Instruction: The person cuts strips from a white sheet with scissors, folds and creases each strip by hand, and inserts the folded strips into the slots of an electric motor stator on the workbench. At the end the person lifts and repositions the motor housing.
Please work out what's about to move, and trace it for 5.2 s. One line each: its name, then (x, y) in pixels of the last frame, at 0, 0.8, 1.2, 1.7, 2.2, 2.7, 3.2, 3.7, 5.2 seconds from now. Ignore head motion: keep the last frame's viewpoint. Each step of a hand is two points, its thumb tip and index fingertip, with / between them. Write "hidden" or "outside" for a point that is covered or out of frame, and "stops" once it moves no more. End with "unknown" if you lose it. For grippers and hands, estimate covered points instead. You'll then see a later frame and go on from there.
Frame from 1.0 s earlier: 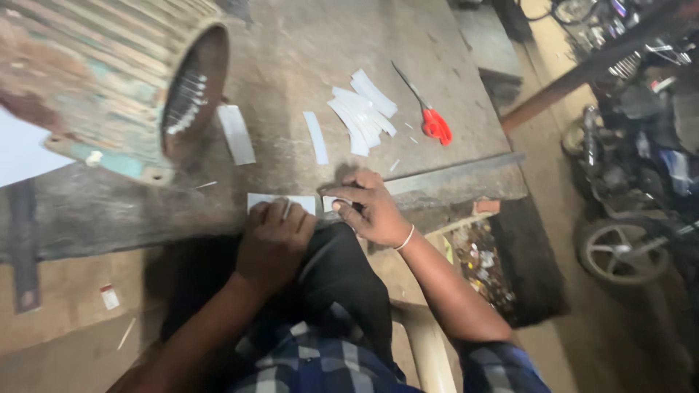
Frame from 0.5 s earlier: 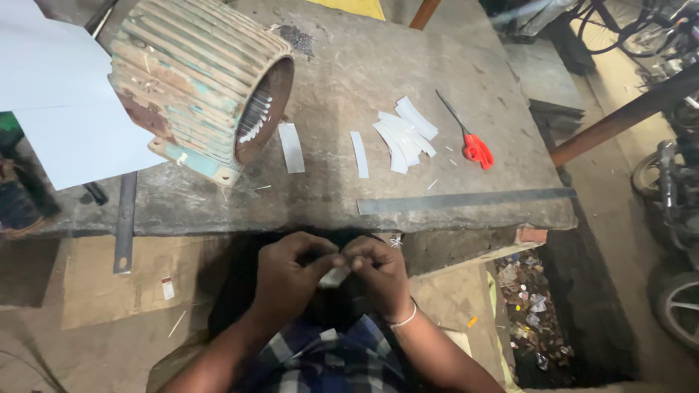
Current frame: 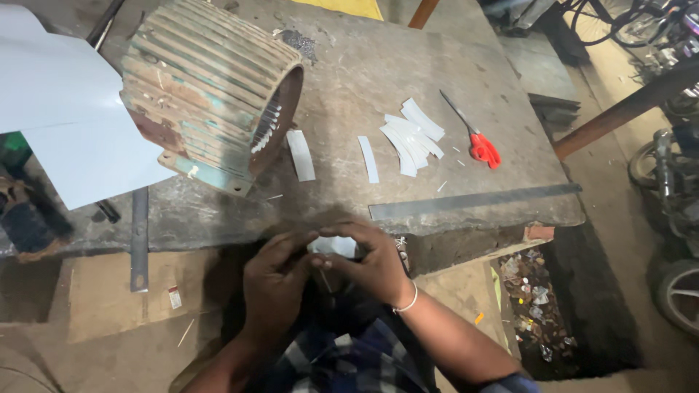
ribbed motor stator housing: (211, 96) (211, 96) (211, 96) (211, 96) (211, 96) (211, 96) (214, 96) (231, 120) (204, 115)
folded white insulation strip: (333, 247) (290, 99) (292, 100) (294, 102) (296, 103) hidden hidden hidden hidden
left hand: (317, 257)/(313, 236) (296, 234)/(293, 215) (296, 233)/(296, 212) (293, 233)/(295, 213) (295, 234)/(297, 214) (295, 233)/(297, 216) (139, 167)/(101, 150) (181, 159)/(175, 155) (164, 34)/(153, 7)
right hand: (324, 263)/(325, 233) (296, 111)/(297, 99) (292, 115)/(284, 97) (295, 123)/(291, 108) (302, 125)/(300, 111) (289, 110)/(295, 84) (274, 149)/(275, 129) (278, 174)/(279, 168) (278, 135)/(270, 144)

